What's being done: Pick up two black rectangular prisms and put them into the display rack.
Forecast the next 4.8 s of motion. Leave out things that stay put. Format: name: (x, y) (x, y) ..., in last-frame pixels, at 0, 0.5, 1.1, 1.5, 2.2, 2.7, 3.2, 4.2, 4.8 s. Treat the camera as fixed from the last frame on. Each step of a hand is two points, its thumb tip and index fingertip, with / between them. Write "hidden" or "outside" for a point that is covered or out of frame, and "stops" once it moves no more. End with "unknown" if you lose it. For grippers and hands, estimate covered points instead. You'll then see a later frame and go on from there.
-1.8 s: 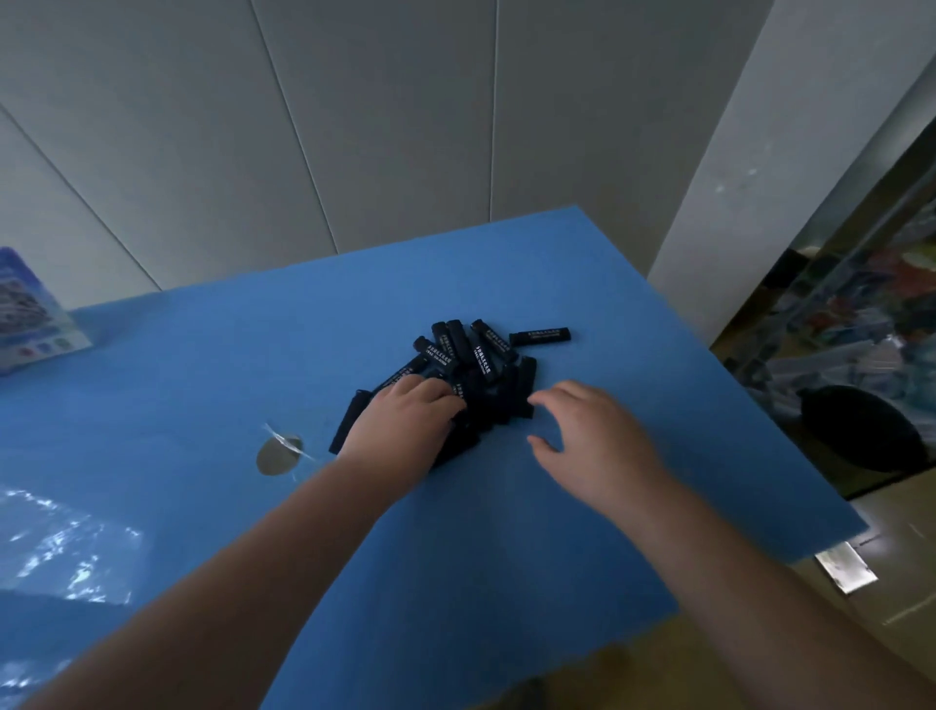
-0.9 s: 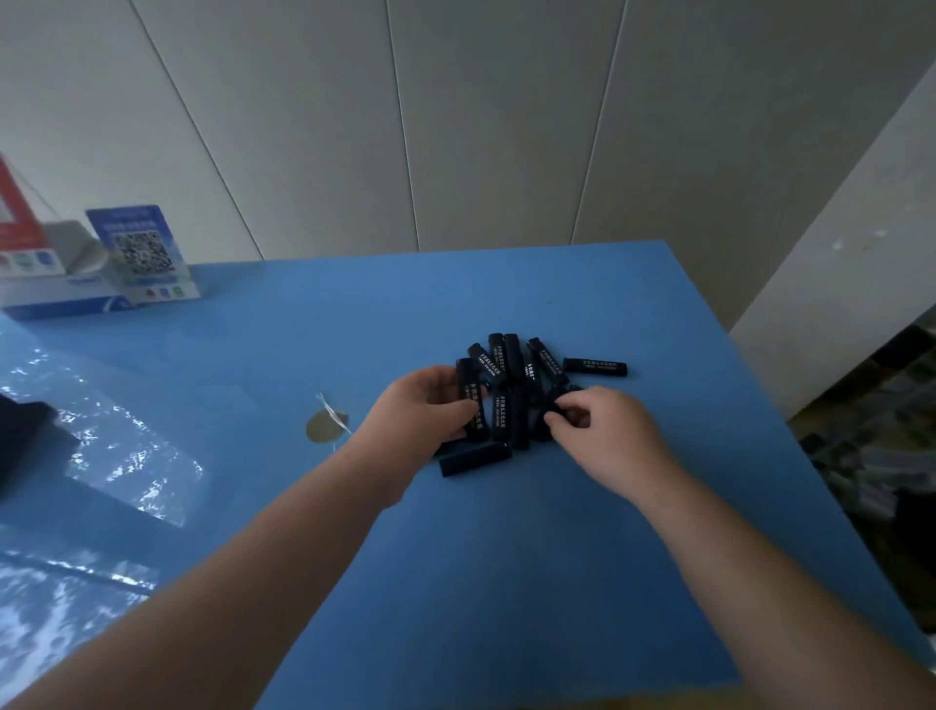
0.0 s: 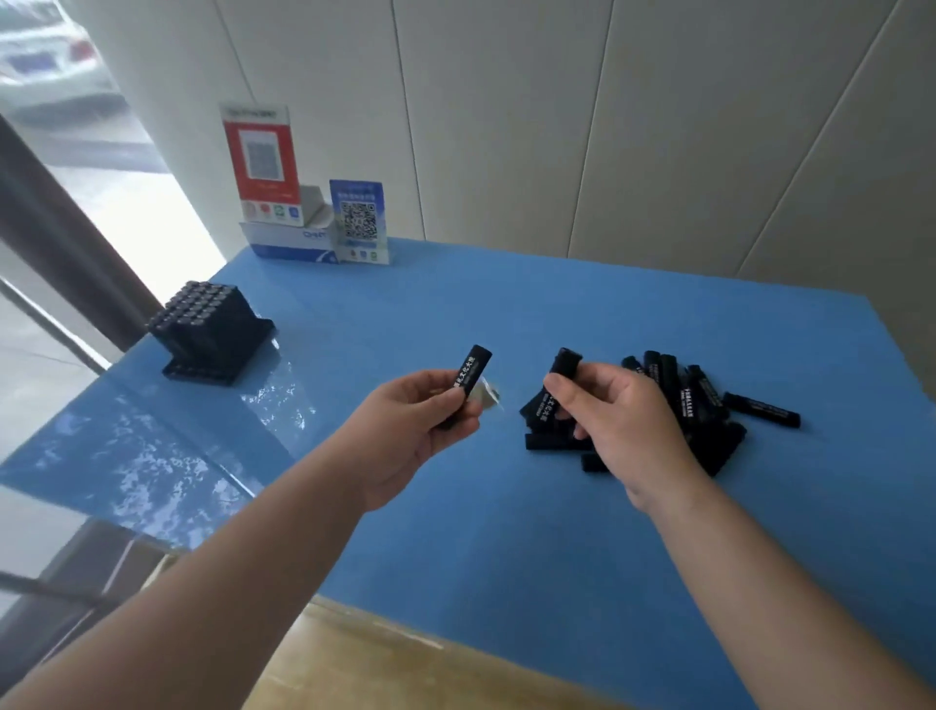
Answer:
black rectangular lighter: (467, 379) (211, 432) (79, 413) (93, 343) (146, 339) (177, 337) hidden hidden hidden
black rectangular lighter: (556, 385) (274, 434) (130, 410) (152, 351) (178, 331) (206, 340) hidden hidden hidden
left hand: (457, 394)/(473, 388) (197, 427)/(205, 412) (68, 394)/(80, 384) (88, 327)/(91, 318) (174, 333)/(178, 327) (170, 338)/(176, 329) (166, 332)/(183, 300) (413, 563)/(450, 486) (589, 491)/(609, 443)
right hand: (553, 372)/(546, 373) (266, 419)/(272, 408) (129, 386)/(133, 392) (160, 336)/(155, 332) (192, 331)/(173, 324) (206, 344)/(208, 334) (220, 360)/(236, 343) outside/(611, 672) (723, 614)/(779, 582)

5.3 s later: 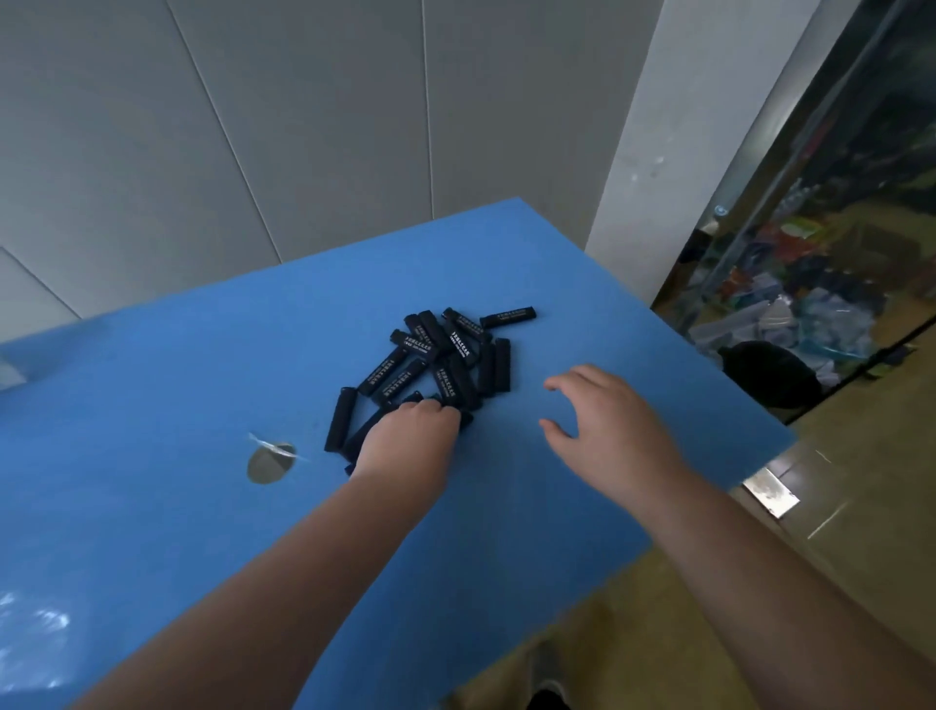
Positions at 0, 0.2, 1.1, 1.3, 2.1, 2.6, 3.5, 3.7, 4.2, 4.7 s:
black rectangular lighter: (464, 420) (452, 410) (462, 360) (458, 366) (74, 709) outside outside outside outside outside
black rectangular lighter: (502, 365) (502, 365) (540, 354) (540, 346) (183, 607) outside outside outside outside outside
left hand: (431, 438)/(441, 438) (442, 423)/(457, 412) (471, 362)/(470, 345) (469, 369)/(468, 352) outside/(83, 692) outside outside outside outside outside
right hand: (544, 415)/(550, 382) (536, 391)/(537, 365) (549, 360)/(540, 358) (543, 352)/(525, 348) (181, 614)/(164, 612) outside outside outside outside outside

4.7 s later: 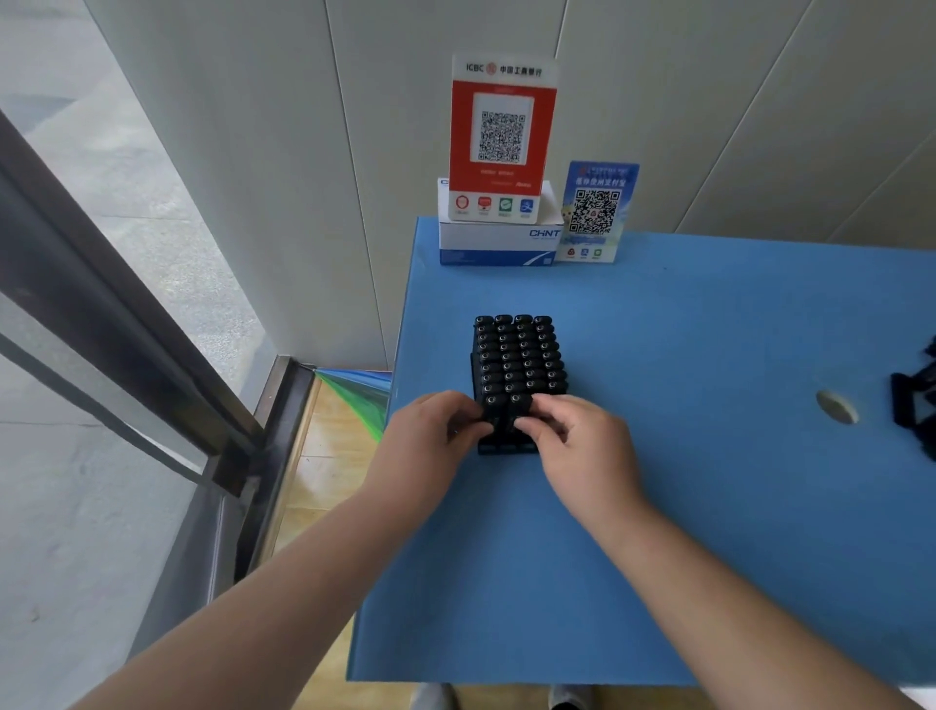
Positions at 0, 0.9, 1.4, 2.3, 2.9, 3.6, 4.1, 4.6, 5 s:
left hand: (484, 427)/(478, 420) (589, 406)/(581, 373) outside/(921, 486) outside outside outside outside outside outside
right hand: (524, 419)/(518, 407) (665, 436)/(675, 414) outside outside outside outside outside outside outside

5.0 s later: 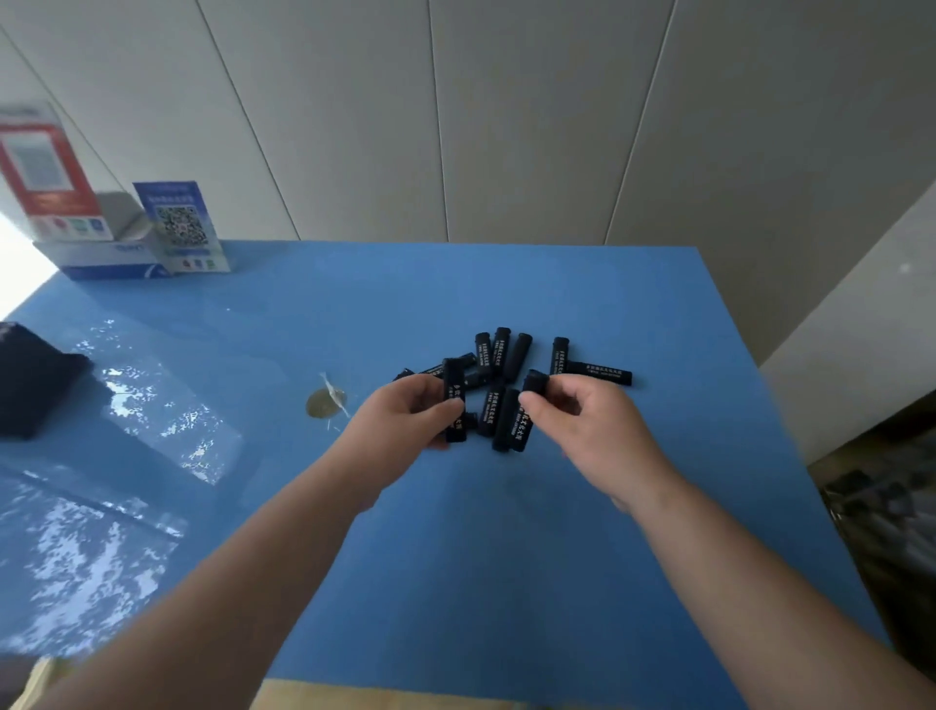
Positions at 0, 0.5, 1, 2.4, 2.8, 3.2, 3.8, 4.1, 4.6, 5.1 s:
black rectangular lighter: (455, 398) (193, 490) outside hidden hidden hidden hidden hidden hidden hidden
black rectangular lighter: (526, 411) (271, 480) outside outside outside outside hidden hidden hidden hidden
left hand: (459, 406)/(461, 408) (187, 493)/(200, 485) outside outside outside outside outside outside (106, 566)/(159, 492) (294, 645)/(335, 550)
right hand: (525, 393)/(536, 418) (243, 467)/(238, 476) outside outside outside outside outside/(5, 385) (37, 446)/(63, 421) (179, 669)/(244, 626) outside

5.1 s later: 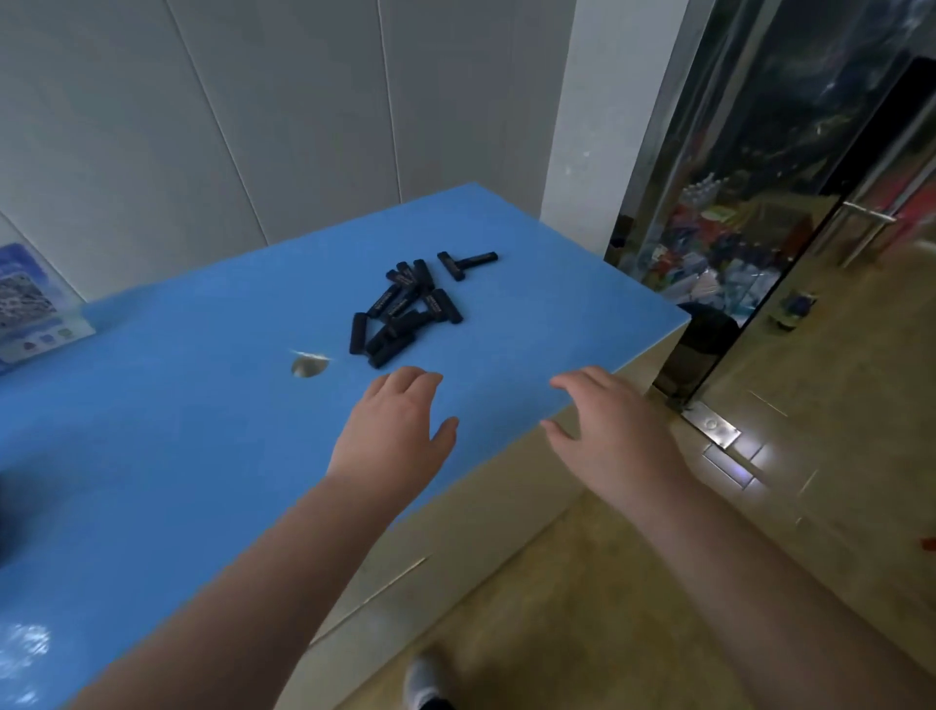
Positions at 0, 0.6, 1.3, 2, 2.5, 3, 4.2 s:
black rectangular lighter: (448, 305) (448, 305) (471, 288) (458, 270) (445, 271) (343, 330) outside
black rectangular lighter: (477, 261) (477, 261) (477, 261) (474, 262) (489, 245) (390, 285) outside
left hand: (455, 410)/(435, 365) (459, 314)/(445, 302) (463, 299)/(464, 292) (465, 268)/(467, 254) (459, 269)/(457, 254) (353, 328)/(359, 313) outside
right hand: (543, 413)/(551, 372) (536, 302)/(541, 278) (517, 271)/(512, 260) (484, 264)/(486, 268) (493, 257)/(488, 249) (395, 291)/(390, 293) outside

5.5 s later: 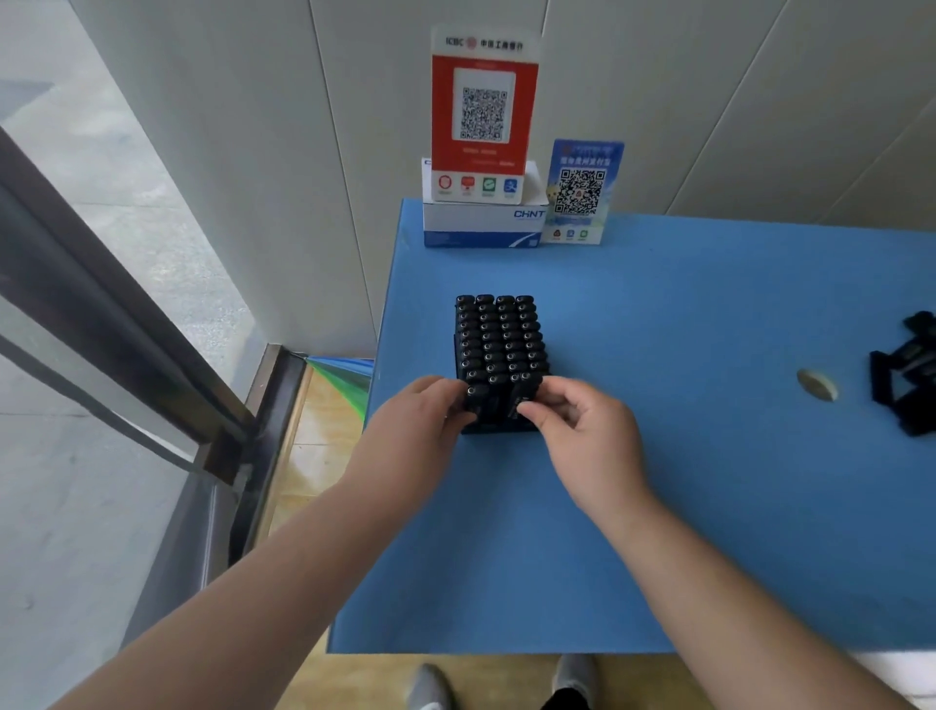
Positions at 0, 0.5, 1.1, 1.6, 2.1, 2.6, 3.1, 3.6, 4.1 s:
black rectangular lighter: (519, 395) (502, 405) hidden hidden hidden hidden hidden hidden hidden
left hand: (466, 405)/(468, 401) (465, 417)/(467, 413) (509, 396)/(495, 356) (797, 485)/(778, 409) outside outside outside outside outside
right hand: (523, 406)/(522, 386) (506, 417)/(499, 399) (579, 415)/(593, 393) outside outside outside outside outside outside

